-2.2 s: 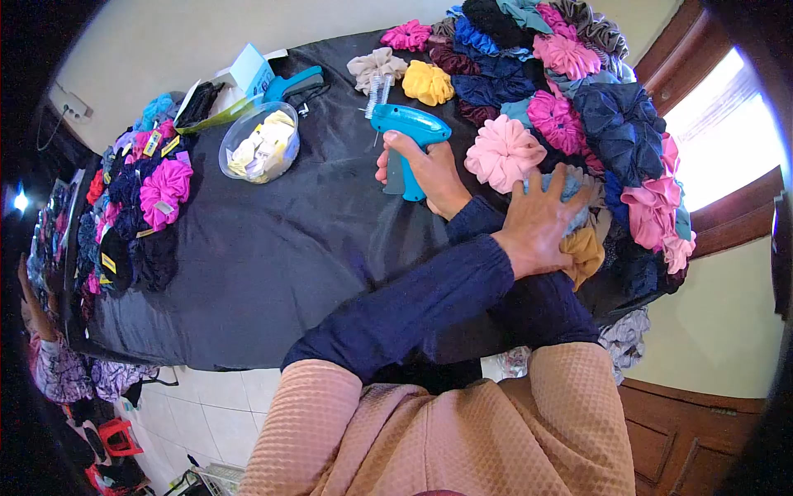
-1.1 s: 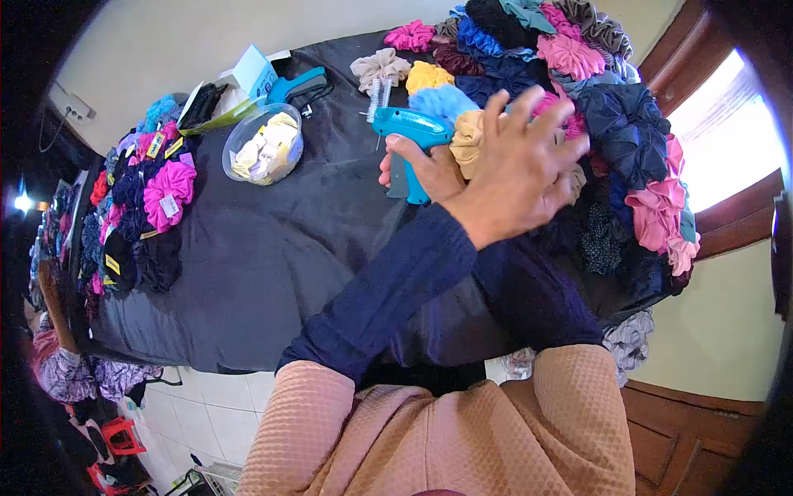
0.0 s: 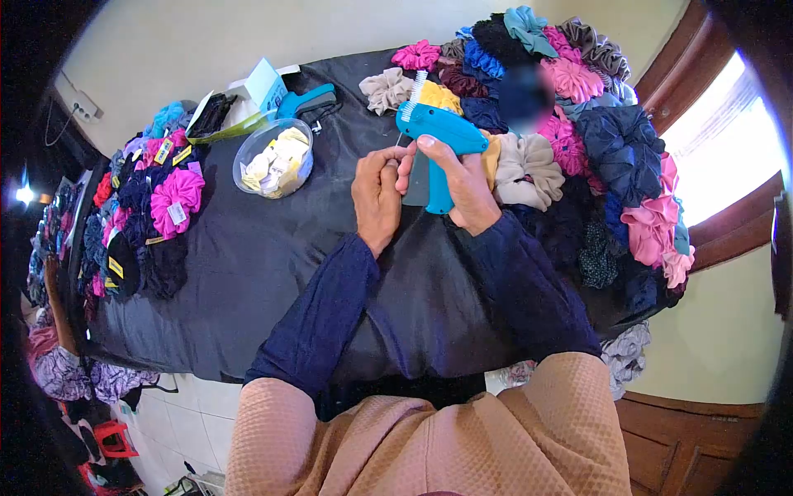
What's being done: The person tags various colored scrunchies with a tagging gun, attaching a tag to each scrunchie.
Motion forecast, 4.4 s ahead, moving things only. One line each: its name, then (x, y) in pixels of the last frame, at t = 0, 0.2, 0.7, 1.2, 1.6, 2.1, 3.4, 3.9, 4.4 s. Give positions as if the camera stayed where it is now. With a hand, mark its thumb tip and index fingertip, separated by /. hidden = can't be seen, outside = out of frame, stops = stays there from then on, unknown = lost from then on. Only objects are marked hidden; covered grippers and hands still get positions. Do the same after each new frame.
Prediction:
teal tagging gun: (440, 138) (463, 124) (473, 131) (443, 146) (435, 149) (436, 149) (434, 151) (436, 148) (426, 163)
tan scrunchie: (491, 159) (491, 159) (444, 193) (350, 144) (349, 143) (365, 152) (348, 157) stops
left hand: (392, 166)/(400, 157) (419, 173)/(413, 151) (423, 177)/(421, 169) (342, 186)/(325, 154) (366, 189)/(348, 152) (364, 182)/(362, 163) (306, 166)/(290, 164) (356, 177)/(349, 155) (365, 176)/(363, 171)
right hand: (426, 134)/(414, 145) (455, 116)/(435, 124) (463, 118)/(450, 129) (430, 140)/(421, 152) (418, 150)/(415, 158) (419, 149)/(416, 158) (420, 148)/(417, 160) (421, 147)/(418, 158) (408, 164)/(404, 167)

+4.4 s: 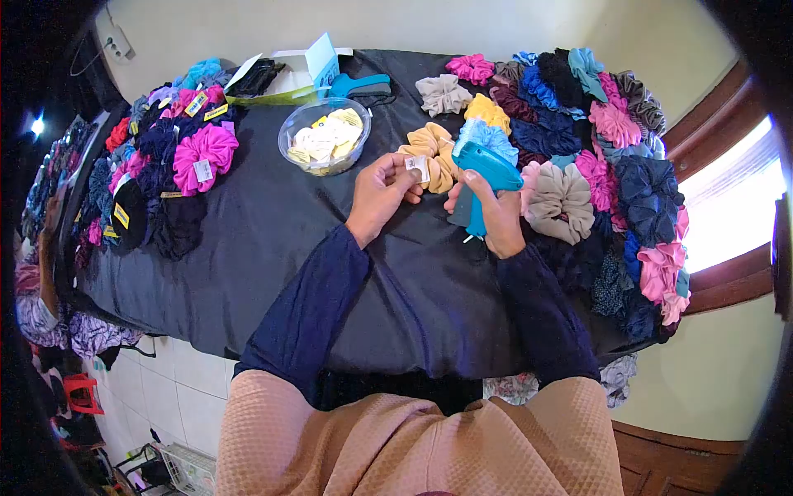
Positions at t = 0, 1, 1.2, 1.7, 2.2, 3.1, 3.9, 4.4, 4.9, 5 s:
teal tagging gun: (483, 174) (473, 179) (471, 180) (472, 179) (480, 176) (471, 178) (467, 179) (468, 180) stops
small white paper tag: (418, 169) (418, 161) (423, 164) (428, 168) (445, 162) (429, 169) (424, 168) (426, 166) hidden hidden
left hand: (418, 173)/(417, 168) (416, 168)/(413, 164) (423, 173)/(420, 168) (426, 178)/(423, 171) (408, 169)/(404, 155) (402, 163)/(399, 157) (412, 166)/(412, 161) (414, 170)/(413, 162) (425, 175)/(425, 159) (424, 176)/(425, 158)

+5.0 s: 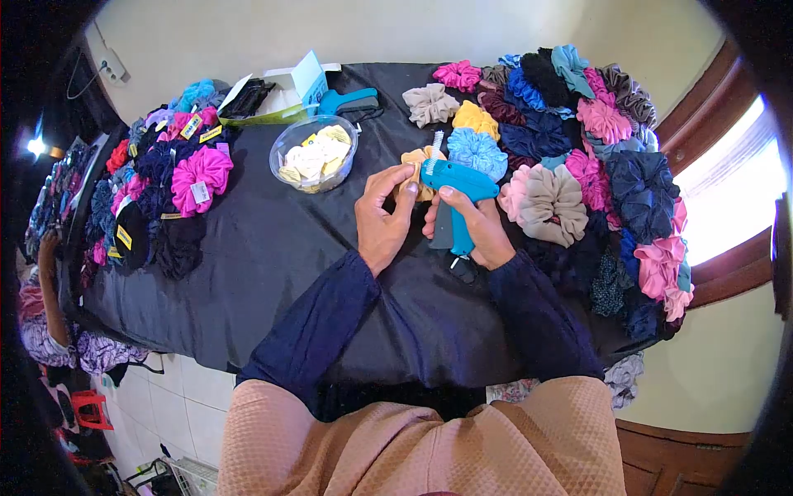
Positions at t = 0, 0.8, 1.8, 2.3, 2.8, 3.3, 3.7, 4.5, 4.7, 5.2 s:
teal tagging gun: (460, 185) (459, 187) (459, 187) (458, 187) (458, 186) (460, 186) (463, 183) (460, 187) (458, 187) (477, 184)
small white paper tag: hidden hidden hidden hidden hidden hidden hidden (420, 161) (419, 163) (411, 176)
left hand: (411, 188)/(411, 170) (413, 188)/(416, 168) (413, 192)/(419, 169) (410, 190)/(417, 169) (413, 190)/(415, 170) (413, 191)/(418, 169) (419, 197)/(422, 167) (416, 187)/(413, 174) (413, 186)/(411, 177) (396, 178)/(397, 177)
right hand: (444, 187)/(435, 192) (443, 187)/(435, 193) (444, 188)/(433, 193) (441, 190)/(432, 190) (443, 187)/(433, 191) (442, 190)/(433, 191) (447, 185)/(436, 183) (442, 188)/(433, 190) (441, 189)/(433, 192) (465, 172)/(451, 184)

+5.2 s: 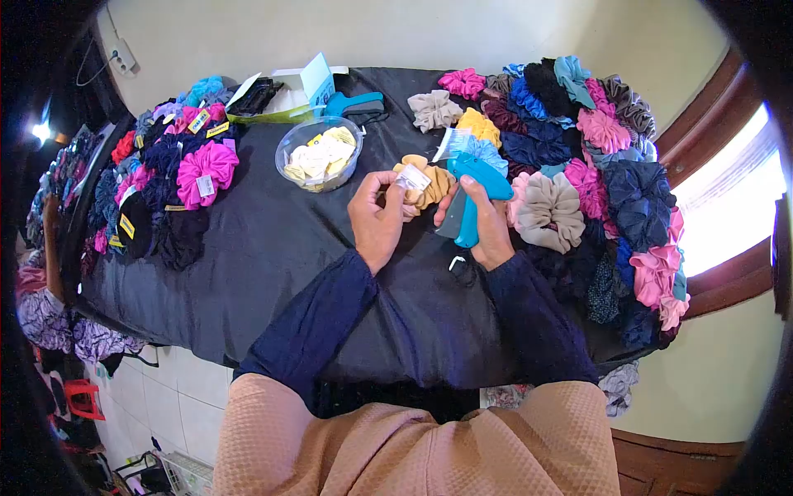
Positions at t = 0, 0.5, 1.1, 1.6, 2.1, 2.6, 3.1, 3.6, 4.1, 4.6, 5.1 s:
teal tagging gun: (477, 188) (487, 184) (484, 184) (488, 185) (522, 176) (516, 171) (528, 166) (507, 174) (484, 180) (495, 175) (494, 177)
tan scrunchie: (425, 184) (424, 180) (236, 161) (252, 163) (246, 173) stops
navy satin scrunchie: (535, 143) (535, 143) (535, 143) (535, 143) (535, 143) (535, 143) (544, 141) (518, 141) (426, 172) (435, 170) (426, 192)
small white paper tag: (413, 179) (405, 171) (256, 169) (256, 180) (255, 193) stops
left hand: (398, 180)/(400, 179) (388, 178)/(393, 172) (232, 161)/(225, 158) (242, 154)/(235, 144) (361, 168)/(370, 154) (393, 194)/(401, 186) (396, 197)/(404, 188) (398, 196)/(405, 189) (385, 185)/(387, 157) (414, 199)/(408, 190) (412, 193)/(407, 175)
right hand: (465, 176)/(452, 188) (484, 169)/(468, 182) (474, 172)/(462, 185) (466, 179)/(464, 181) (506, 168)/(504, 168) (497, 168)/(521, 159) (519, 158)/(520, 156) (493, 167)/(491, 156) (475, 179)/(460, 179) (489, 170)/(473, 171) (488, 170)/(472, 168)

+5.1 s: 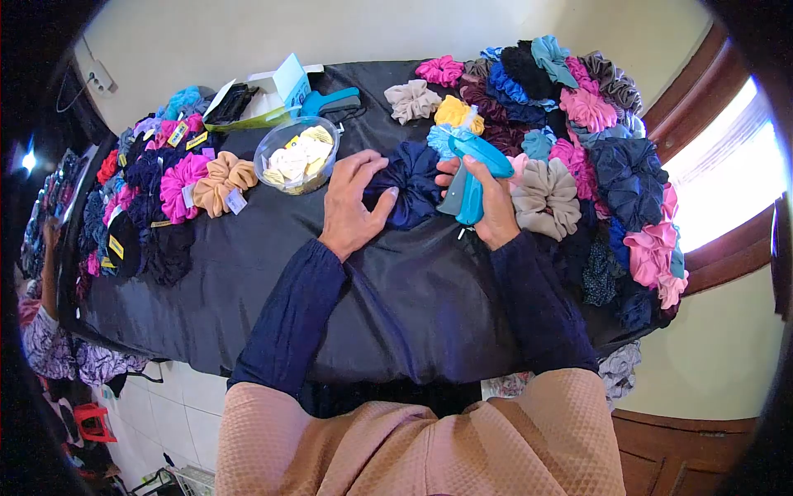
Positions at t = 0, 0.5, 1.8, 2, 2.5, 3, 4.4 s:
clear plastic tub of tags: (296, 156) (296, 156) (303, 150) (303, 150) (305, 150) (318, 151) (316, 155)
left hand: (393, 188)/(385, 169) (357, 168)/(349, 158) (346, 169)/(321, 167) (345, 169)/(320, 162) (343, 171)/(325, 164) (354, 176)/(329, 174) (405, 197)/(405, 176)
right hand: (469, 157)/(453, 156) (450, 166)/(441, 164) stops

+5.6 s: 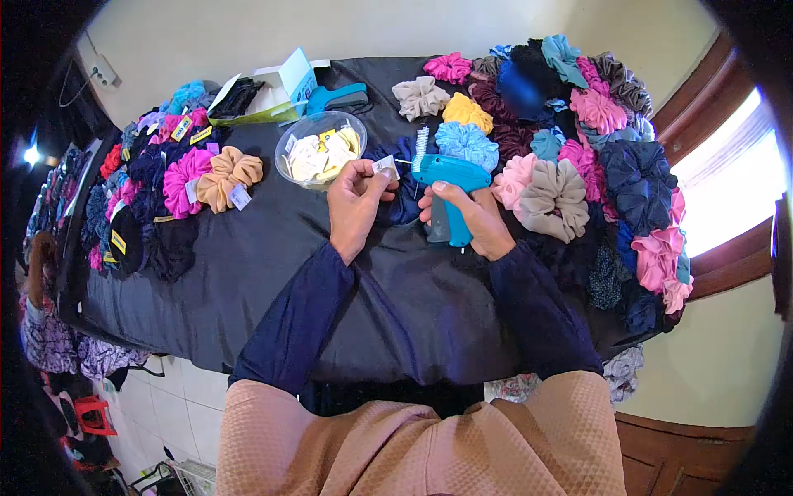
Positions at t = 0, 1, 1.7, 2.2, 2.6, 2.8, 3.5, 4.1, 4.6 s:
teal tagging gun: (450, 179) (459, 176) (463, 172) (463, 173) (460, 175) (459, 175) (465, 171) (448, 183) (449, 184)
navy satin scrunchie: (399, 186) (398, 175) (400, 186) (402, 191) (399, 200) (398, 203) (394, 192) (393, 189) (393, 186)
small white paper tag: (385, 166) (416, 165) (422, 162) (421, 163) (418, 166) (417, 166) (425, 159) (407, 175) (403, 177)
clear plastic tub of tags: (321, 151) (321, 151) (305, 145) stops
left hand: (386, 171)/(379, 169) (393, 182)/(391, 171) (376, 178)/(367, 161) (375, 183)/(381, 156) (381, 178)/(376, 159) (376, 184)/(374, 161) (369, 167)/(364, 162) (376, 168)/(372, 168) (384, 169)/(379, 170)
right hand: (437, 183)/(428, 185) (447, 177)/(434, 182) (454, 173)/(439, 182) (452, 176)/(437, 180) (450, 178)/(436, 180) (449, 179)/(435, 182) (456, 174)/(440, 181) (434, 188)/(426, 189) (433, 189)/(424, 188)

